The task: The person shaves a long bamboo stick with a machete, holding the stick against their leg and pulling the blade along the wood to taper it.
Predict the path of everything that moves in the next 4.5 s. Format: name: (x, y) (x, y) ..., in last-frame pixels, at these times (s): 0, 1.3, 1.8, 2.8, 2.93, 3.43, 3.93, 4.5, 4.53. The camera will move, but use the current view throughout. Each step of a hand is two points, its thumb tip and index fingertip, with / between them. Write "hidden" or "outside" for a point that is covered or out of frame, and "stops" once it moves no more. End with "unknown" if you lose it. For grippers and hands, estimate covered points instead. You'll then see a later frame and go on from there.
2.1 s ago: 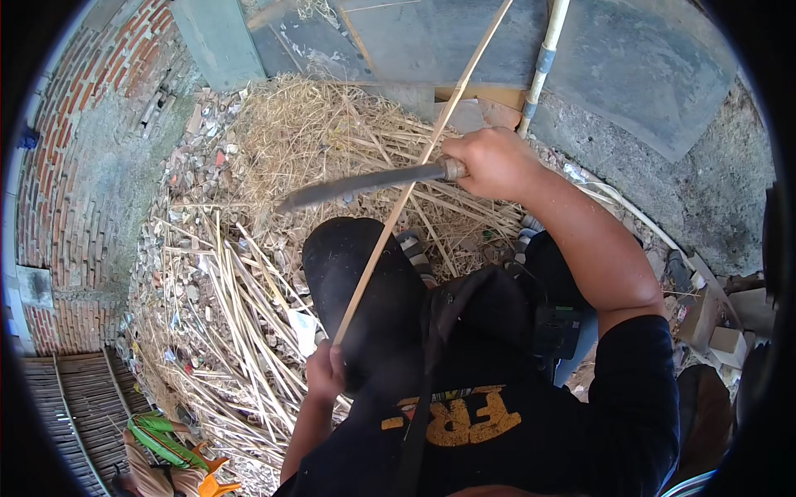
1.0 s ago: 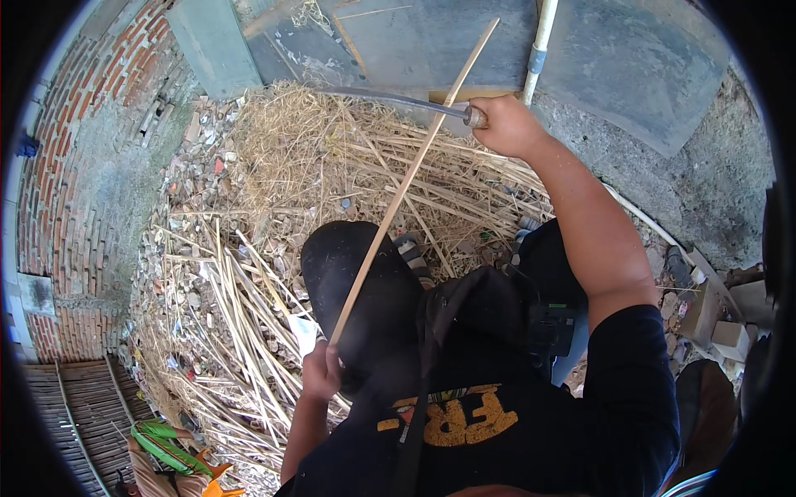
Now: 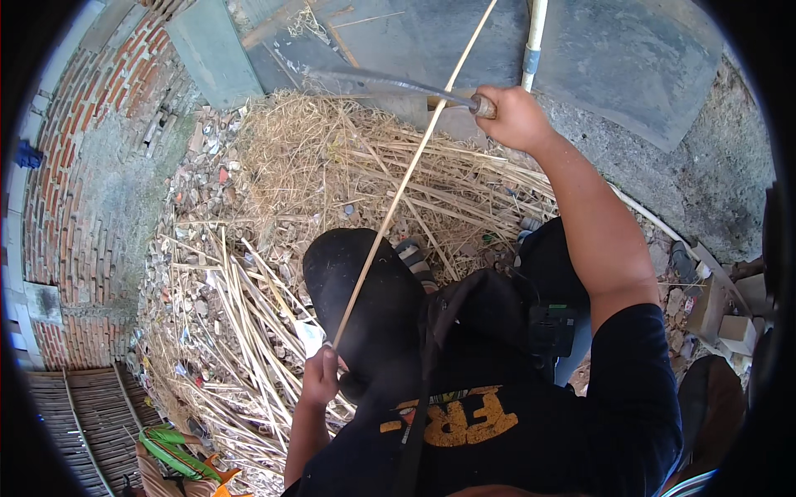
long thin bamboo stick: (407, 180) (394, 184) (392, 183) (397, 175) (391, 174) (394, 170) (395, 168) (391, 160) (392, 161)
machete with wooden handle: (404, 84) (384, 125) (372, 152) (374, 164) (408, 101) (403, 88) (403, 82) (387, 116) (384, 120)
left hand: (329, 349)/(341, 364) (331, 352)/(335, 357) (332, 353)/(335, 361) (333, 348)/(337, 349) (332, 344)/(334, 350) (333, 346)/(337, 347) (330, 345)/(336, 358) (327, 332)/(327, 339) (326, 332)/(327, 340)
right hand: (487, 119)/(475, 101) (469, 142)/(463, 131) (465, 147)/(453, 136) (465, 138)/(452, 124) (470, 134)/(460, 119) (475, 129)/(464, 110) (479, 124)/(468, 104) (470, 130)/(465, 112) (470, 134)/(464, 116)

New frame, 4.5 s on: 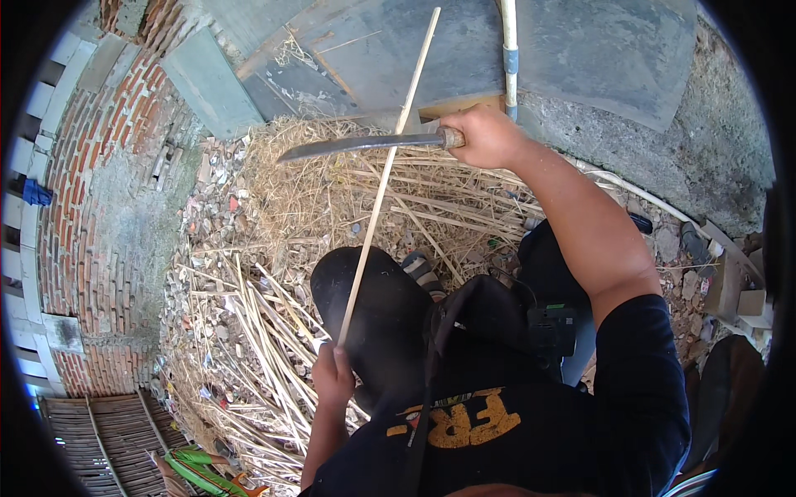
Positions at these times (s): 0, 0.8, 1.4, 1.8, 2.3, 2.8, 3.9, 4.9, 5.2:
long thin bamboo stick: (386, 179) (393, 216) (393, 208) (396, 205) (393, 202) (385, 190) (378, 196) (384, 208) (387, 221)
machete with wooden handle: (371, 142) (382, 132) (368, 154) (380, 132) (373, 138) (360, 128) (352, 184) (365, 142) (385, 126)
right hand: (454, 144)/(446, 128) (460, 150)/(452, 136) (459, 154)/(452, 144) (465, 145)/(452, 133) (457, 150)/(449, 139) (448, 153)/(439, 142) (439, 181)/(432, 173) (445, 158)/(437, 149) (456, 156)/(447, 145)

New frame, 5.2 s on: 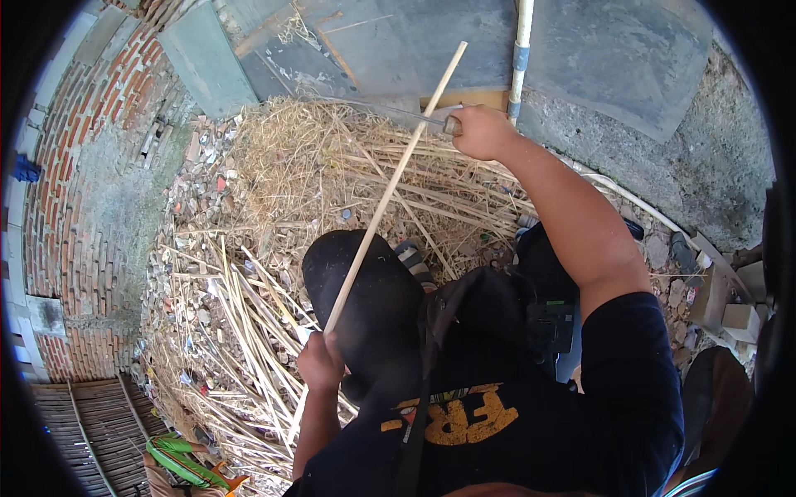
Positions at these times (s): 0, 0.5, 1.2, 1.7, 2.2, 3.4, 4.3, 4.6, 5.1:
long thin bamboo stick: (382, 207) (382, 190) (377, 187) (372, 186) (383, 193) stops
machete with wooden handle: (388, 109) (378, 124) (368, 149) (350, 177) (366, 171) (389, 99) (375, 139) (380, 132) (389, 101)
left hand: (331, 333)/(325, 341) (333, 335)/(328, 345) (331, 351)/(331, 364) (331, 349)/(331, 358) (327, 350)/(324, 364) (323, 350)/(321, 364) (325, 345)/(323, 356) stops
right hand: (459, 146)/(450, 133) (457, 143)/(449, 132) (453, 157)/(445, 148) (440, 169)/(432, 161) (451, 157)/(441, 148) (464, 132)/(457, 122) (455, 150)/(447, 141) (455, 149)/(449, 142) (464, 136)/(457, 125)

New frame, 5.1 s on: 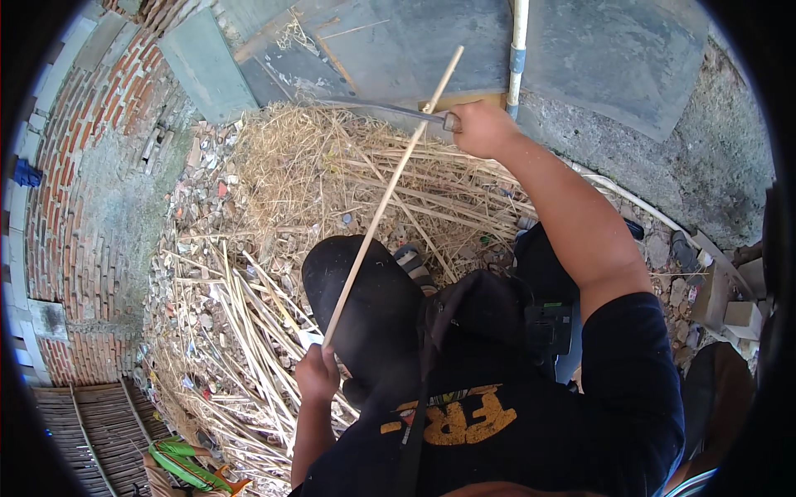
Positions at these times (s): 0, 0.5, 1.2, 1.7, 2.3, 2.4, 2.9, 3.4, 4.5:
long thin bamboo stick: (387, 196) (386, 193) (363, 197) (317, 181) (307, 189) (339, 189) (359, 196) (369, 209) (384, 217)
machete with wooden handle: (387, 108) (385, 116) (381, 109) (374, 120) (366, 132) (366, 133) (368, 152) (364, 180) (380, 144)
left hand: (329, 347)/(324, 357) (327, 348)/(323, 358) (334, 362)/(324, 361) (330, 337)/(324, 342) (323, 343)/(329, 348) (328, 344)/(330, 349) (330, 348)/(338, 355) (328, 348)/(342, 363) (331, 340)/(340, 351)
right hand: (461, 141)/(455, 131) (461, 142)/(454, 132) (463, 134)/(452, 114) (460, 139)/(449, 120) (457, 144)/(444, 124) (457, 145)/(443, 125) (456, 155)/(446, 140) (451, 173)/(439, 157) (450, 160)/(444, 151)

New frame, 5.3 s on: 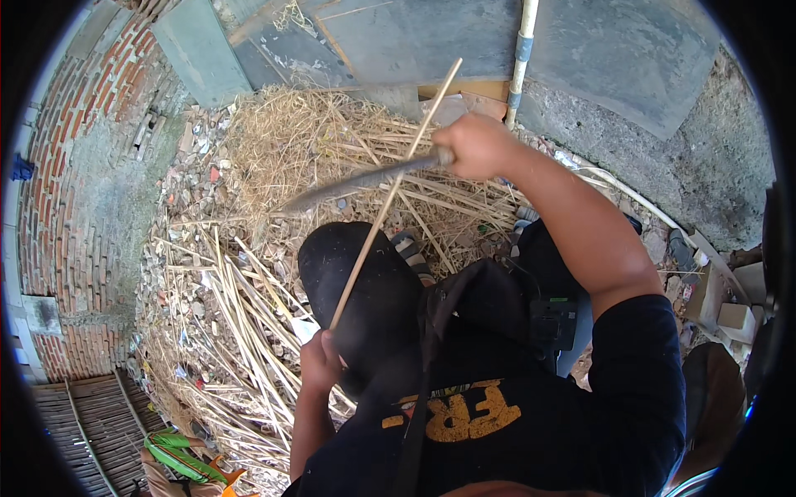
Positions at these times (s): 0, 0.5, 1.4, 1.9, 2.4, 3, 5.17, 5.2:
machete with wooden handle: (366, 180) (369, 181) (378, 134) (380, 126) (379, 119) (378, 149) (360, 185) (358, 194)
right hand: (454, 156)/(446, 150) (458, 156)/(449, 143) (463, 142)/(457, 129) (460, 143)/(454, 131) (461, 138)/(448, 127) (463, 148)/(455, 137) (439, 173)/(437, 160) (441, 175)/(437, 163)

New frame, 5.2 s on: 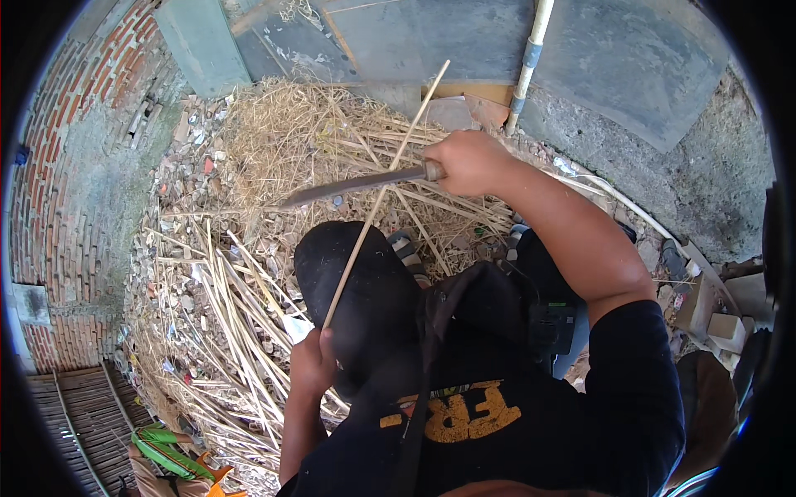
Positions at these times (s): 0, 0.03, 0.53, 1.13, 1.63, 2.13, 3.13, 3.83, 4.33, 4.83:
machete with wooden handle: (363, 183) (360, 192) (370, 154) (371, 134) (360, 170) (369, 165) (407, 111) (388, 155) (387, 141) (369, 144)
right hand: (445, 175)/(443, 161) (446, 177)/(443, 165) (451, 169)/(444, 162) (458, 156)/(449, 144) (452, 163)/(446, 151) (461, 156)/(454, 143) (480, 132)/(477, 111) (471, 158)/(460, 143) (469, 154)/(460, 143) (464, 152)/(456, 140)

